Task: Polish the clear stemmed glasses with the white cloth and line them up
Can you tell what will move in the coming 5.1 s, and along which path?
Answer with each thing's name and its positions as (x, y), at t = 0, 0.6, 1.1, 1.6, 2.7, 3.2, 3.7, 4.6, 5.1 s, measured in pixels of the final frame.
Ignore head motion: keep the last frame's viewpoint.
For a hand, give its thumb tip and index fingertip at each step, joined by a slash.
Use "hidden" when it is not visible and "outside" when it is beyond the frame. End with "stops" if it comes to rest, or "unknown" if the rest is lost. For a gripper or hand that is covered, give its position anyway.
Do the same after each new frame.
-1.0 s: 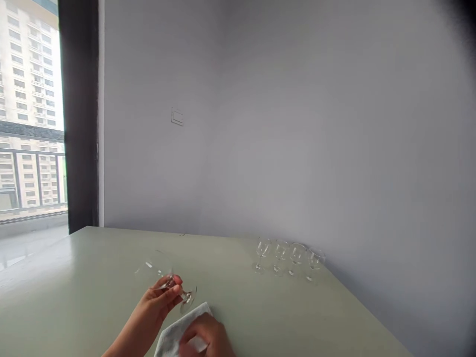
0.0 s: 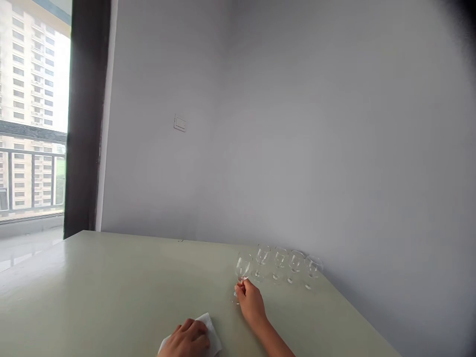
clear stemmed glass: (241, 277) (244, 262) stops
white cloth: (198, 337) (199, 337) (199, 338) (194, 347) (219, 329) (219, 332) (223, 329) (228, 326) (227, 333)
right hand: (239, 285)/(237, 289) (244, 269)/(242, 273) (249, 279)/(245, 279) (214, 336)/(211, 331) (241, 305)/(237, 298) (258, 294)/(250, 321) (248, 297)/(247, 307) (253, 295)/(251, 304) (243, 299)/(239, 296)

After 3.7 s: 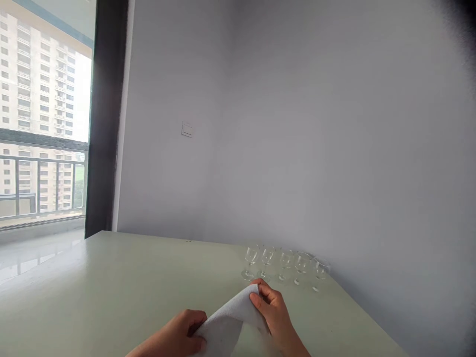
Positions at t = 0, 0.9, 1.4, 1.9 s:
white cloth: (229, 321) (233, 319) (232, 325) (210, 322)
left hand: (196, 342)/(198, 339) (194, 322)/(197, 318) (209, 333)/(199, 338) (199, 288)/(213, 315)
right hand: (252, 292)/(252, 302) (257, 290)/(256, 299) (248, 293)/(243, 292) (245, 296)/(238, 302)

